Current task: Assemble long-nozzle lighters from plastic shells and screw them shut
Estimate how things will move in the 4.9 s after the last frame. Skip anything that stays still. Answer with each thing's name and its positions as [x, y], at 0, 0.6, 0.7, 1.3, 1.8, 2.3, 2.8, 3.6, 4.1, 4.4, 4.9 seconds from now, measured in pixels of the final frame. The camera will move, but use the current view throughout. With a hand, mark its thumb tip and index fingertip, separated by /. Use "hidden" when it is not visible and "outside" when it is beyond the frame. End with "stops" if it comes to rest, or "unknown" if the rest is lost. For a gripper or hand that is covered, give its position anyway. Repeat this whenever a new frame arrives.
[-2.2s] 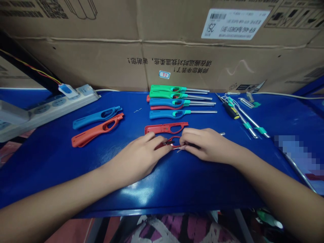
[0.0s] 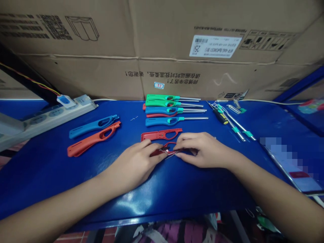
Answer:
green plastic trigger: hidden hidden hidden hidden [211, 106] [195, 136] [173, 148] [170, 149] [170, 149] [170, 149] [171, 153]
left hand: [159, 160]/[170, 154] [158, 159]/[170, 155] [158, 159]/[170, 155] [157, 159]/[170, 155] [157, 160]/[169, 154] [156, 159]/[169, 153] [160, 158]/[168, 150] [160, 157]/[166, 148] [161, 158]/[171, 143] [160, 158]/[172, 144] [165, 156]/[169, 156]
right hand: [180, 152]/[176, 150] [224, 112]/[220, 109] [223, 112]/[219, 109] [226, 114]/[220, 111] [214, 110]/[212, 107] [200, 138]/[196, 135] [182, 149]/[182, 150] [179, 149]/[178, 154] [178, 151]/[177, 154] [176, 153]/[175, 145] [175, 154]/[170, 150]

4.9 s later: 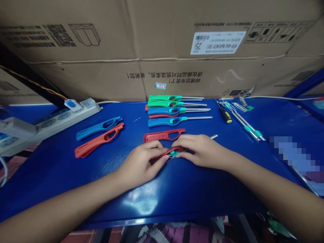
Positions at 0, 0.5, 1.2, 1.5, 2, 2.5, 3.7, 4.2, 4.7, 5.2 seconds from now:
red lighter shell half with metal nozzle: [167, 154] [168, 151] [173, 151] [174, 151] [175, 151] [174, 153] [170, 155] stops
green plastic trigger: [174, 154] [173, 151] [180, 150] [180, 150] [180, 150] [180, 150] [180, 150] [174, 150] stops
small white and metal igniter part: hidden hidden hidden hidden hidden [194, 111] [166, 146] [168, 150] stops
left hand: [168, 157]/[173, 157] [167, 153]/[172, 149] [167, 160]/[172, 146] [163, 159]/[171, 147] [164, 159]/[172, 147] [168, 157]/[173, 142] [164, 149]/[168, 147] [165, 152]/[170, 153] stops
right hand: [178, 155]/[173, 150] [186, 153]/[184, 145] [198, 151]/[199, 150] [226, 106]/[223, 104] [239, 112]/[235, 109] [196, 117]/[199, 115] [176, 146]/[181, 144] [175, 152]/[177, 153] stops

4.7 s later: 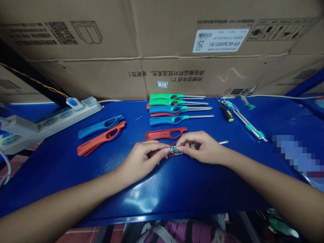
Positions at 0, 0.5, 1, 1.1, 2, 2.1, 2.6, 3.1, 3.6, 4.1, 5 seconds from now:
left hand: [168, 151]/[172, 153] [169, 151]/[174, 151] [170, 152]/[174, 153] [170, 152]/[174, 153] [171, 152]/[175, 154] [171, 152]/[175, 153] [172, 152]/[175, 153] [171, 151]/[174, 153] [171, 150]/[174, 148] [167, 151]/[169, 150] [162, 152]/[167, 146]

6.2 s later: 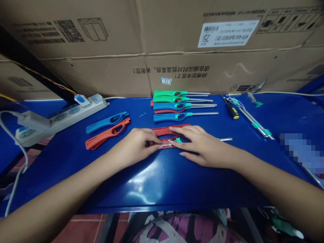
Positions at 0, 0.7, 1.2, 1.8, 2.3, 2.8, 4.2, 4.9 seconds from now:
left hand: [164, 146]/[167, 145] [169, 151]/[176, 145] [169, 150]/[180, 145] stops
right hand: [183, 154]/[170, 145] [187, 146]/[186, 146] [187, 144]/[187, 146] [189, 142]/[187, 144] [190, 142]/[186, 143] [188, 142]/[187, 145] [186, 143]/[186, 147] [186, 144]/[185, 147]

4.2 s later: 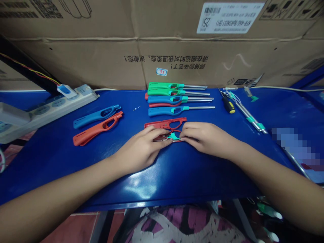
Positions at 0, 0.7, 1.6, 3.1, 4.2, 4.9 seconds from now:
left hand: [162, 146]/[175, 142] [162, 145]/[176, 141] [162, 146]/[176, 143] [165, 147]/[173, 142] [161, 147]/[164, 145] [162, 146]/[165, 142]
right hand: [182, 138]/[182, 142] [181, 139]/[180, 142] [182, 140]/[181, 143] [189, 138]/[186, 140] [182, 154]/[167, 143] [182, 144]/[176, 133]

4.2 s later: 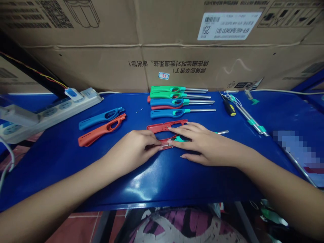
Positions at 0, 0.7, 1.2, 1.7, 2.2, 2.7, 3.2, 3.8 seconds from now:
left hand: [163, 149]/[166, 147] [164, 148]/[167, 143] [165, 146]/[169, 143] [163, 146]/[169, 143] [164, 146]/[167, 144] [170, 151]/[179, 144] [168, 150]/[181, 145] [166, 150]/[181, 145]
right hand: [184, 156]/[169, 145] [184, 146]/[178, 135] [184, 147]/[180, 138] [185, 150]/[174, 138] [188, 153]/[175, 140] [190, 143]/[190, 143] [191, 141]/[190, 144] [191, 131]/[181, 129]

